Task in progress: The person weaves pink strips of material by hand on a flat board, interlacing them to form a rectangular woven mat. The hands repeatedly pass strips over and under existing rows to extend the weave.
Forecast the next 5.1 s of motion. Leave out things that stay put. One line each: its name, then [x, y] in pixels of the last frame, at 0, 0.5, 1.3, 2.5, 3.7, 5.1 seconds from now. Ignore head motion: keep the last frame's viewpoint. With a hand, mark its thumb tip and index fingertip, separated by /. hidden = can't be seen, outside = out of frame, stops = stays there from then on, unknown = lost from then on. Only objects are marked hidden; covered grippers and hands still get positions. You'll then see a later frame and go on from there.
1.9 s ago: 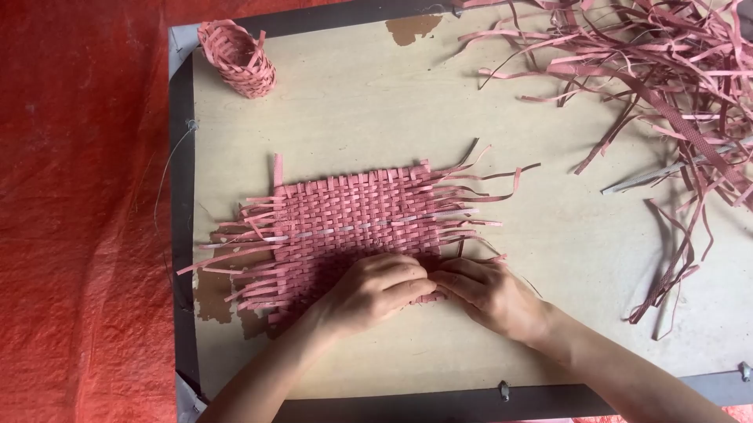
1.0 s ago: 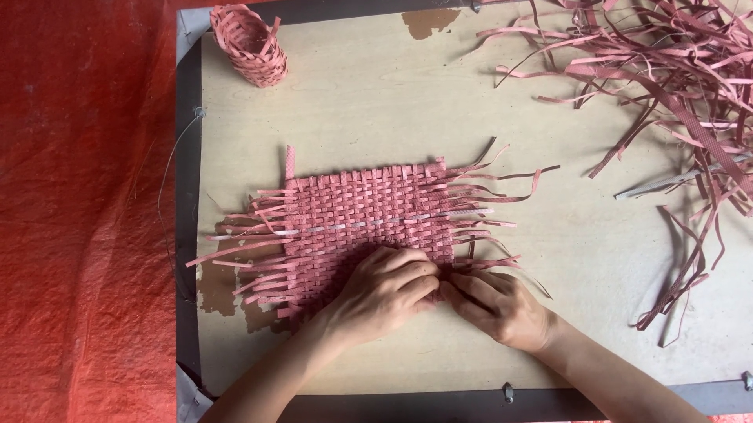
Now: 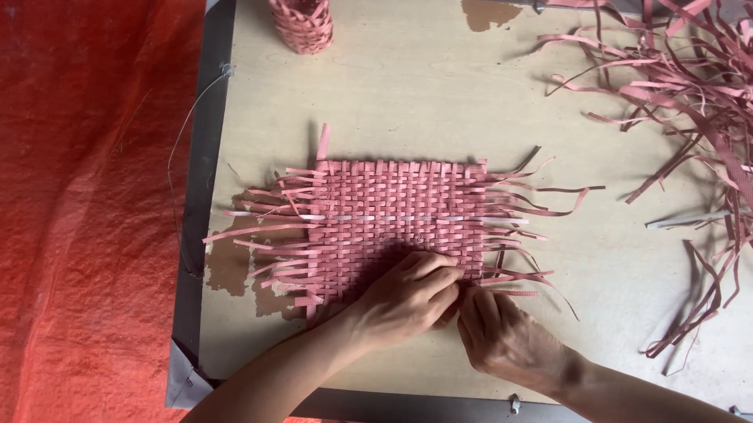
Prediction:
pink woven mat: [398, 233] [395, 229] [400, 264] [417, 275] [423, 273] [435, 273]
left hand: [451, 296]/[457, 284] [455, 295]/[451, 285] [457, 351]/[455, 336] [456, 355]/[461, 374] [465, 354]/[462, 355] [457, 356]/[443, 372]
right hand: [486, 301]/[485, 323] [477, 296]/[472, 283] [481, 360]/[482, 345] [504, 377]/[493, 358] [509, 369]/[500, 367] [503, 384]/[497, 371]

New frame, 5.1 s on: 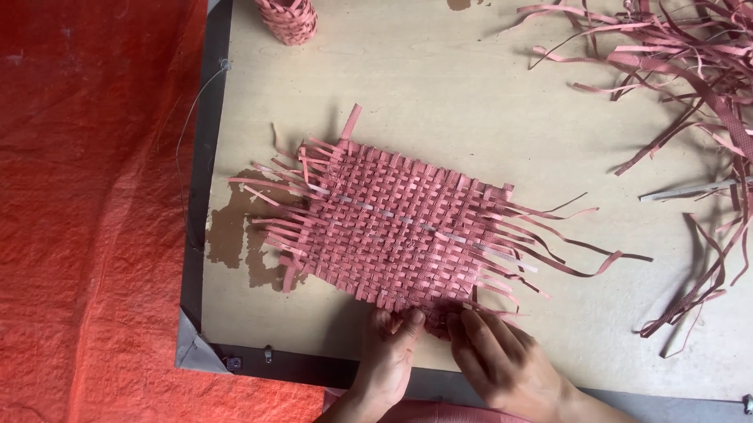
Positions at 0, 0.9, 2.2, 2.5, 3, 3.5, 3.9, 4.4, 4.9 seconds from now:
pink woven mat: [401, 233] [394, 224] [367, 234] [365, 238] [381, 225] [380, 224] [376, 229] [370, 232] [371, 233]
left hand: [423, 312]/[411, 328] [422, 305]/[407, 305] [415, 306]/[408, 282] [424, 306]/[410, 337] [427, 302]/[416, 281] [429, 301]/[420, 279] [425, 296]/[426, 299] [411, 298]/[410, 307] [410, 304]/[404, 287]
right hand: [460, 335]/[454, 322] [455, 326]/[449, 302] [446, 295]/[445, 298] [450, 293]/[453, 296] [455, 295]/[453, 299] [447, 292]/[444, 284] [463, 288]/[460, 302] [451, 291]/[447, 300] [448, 298]/[444, 294]

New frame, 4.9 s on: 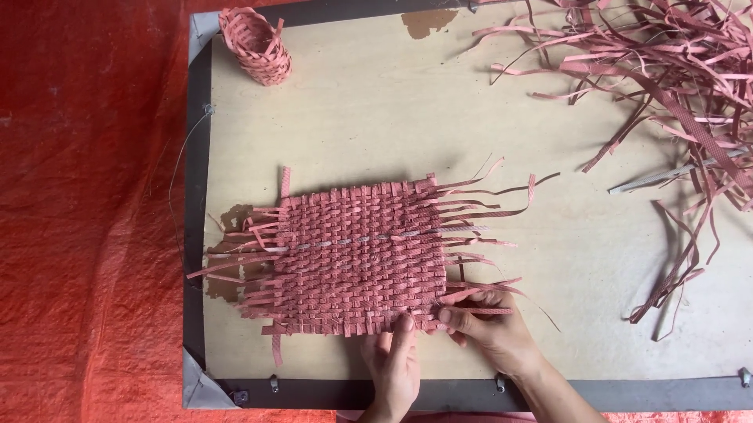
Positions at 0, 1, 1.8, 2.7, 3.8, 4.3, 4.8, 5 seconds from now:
pink woven mat: [361, 257] [351, 258] [353, 255] [349, 260] [333, 227] [369, 257] [378, 252] [388, 240]
left hand: [407, 322]/[399, 306] [404, 315]/[403, 353] [414, 307]/[430, 314] [426, 319]/[422, 312] [432, 347]/[426, 299] unknown
right hand: [441, 312]/[437, 308] [431, 302]/[435, 315] [450, 310]/[443, 315] [464, 316]/[445, 310] [505, 371]/[458, 357] [450, 365]/[442, 331] [457, 384]/[453, 363] [455, 380]/[449, 358]

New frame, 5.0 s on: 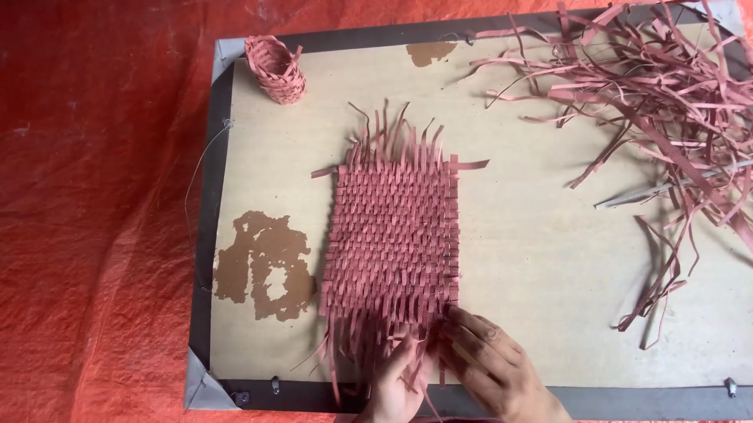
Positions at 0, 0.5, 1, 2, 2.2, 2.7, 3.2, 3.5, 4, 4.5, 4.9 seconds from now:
pink woven mat: [392, 244] [407, 237] [430, 234] [415, 227] [417, 224] [419, 221] [418, 221] [415, 222] [414, 223] stops
left hand: [415, 343]/[426, 318] [395, 323]/[441, 343] [440, 415]/[460, 384] [458, 297]/[476, 285] [470, 296]/[478, 280] [478, 291]/[471, 262] [476, 290]/[478, 243] [471, 296]/[476, 249] [465, 297]/[478, 246] [466, 279]/[478, 250] [463, 291]/[479, 250]
right hand: [452, 373]/[446, 354] [465, 369]/[460, 341] [503, 343]/[494, 321] [504, 293]/[507, 284] [496, 288]/[493, 271] [488, 305]/[496, 269] [493, 297]/[482, 266] [486, 293]/[486, 259] [486, 284]/[482, 260] [491, 280]/[478, 289] [487, 282]/[474, 278]

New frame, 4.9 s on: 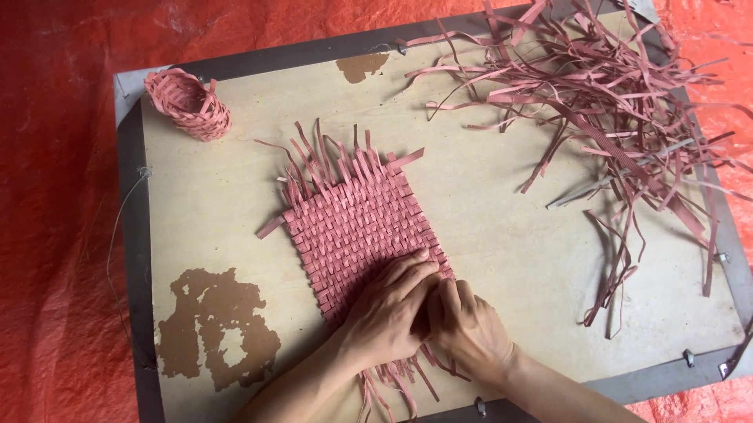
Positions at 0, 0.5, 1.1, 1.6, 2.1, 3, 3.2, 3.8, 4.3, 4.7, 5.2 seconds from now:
pink woven mat: [369, 258] [367, 260] [369, 252] [369, 257] [368, 258] [367, 256] [369, 257] [369, 257] [384, 297] stops
left hand: [431, 317]/[440, 273] [435, 323]/[437, 276] [440, 320]/[438, 268] [443, 322]/[433, 260] [441, 316]/[429, 255] [442, 316]/[431, 260] [443, 320]/[431, 258] [450, 318]/[433, 257] [441, 309]/[438, 246] [449, 309]/[438, 239] [449, 309]/[440, 242]
right hand: [453, 301]/[440, 299] [448, 303]/[452, 297] [453, 286]/[461, 299] [454, 283]/[462, 292] [463, 295]/[482, 309] [455, 292]/[469, 300] [461, 293]/[470, 302] [450, 282]/[457, 292] [470, 257]/[471, 256] [460, 261]/[462, 262] [467, 253]/[465, 260]

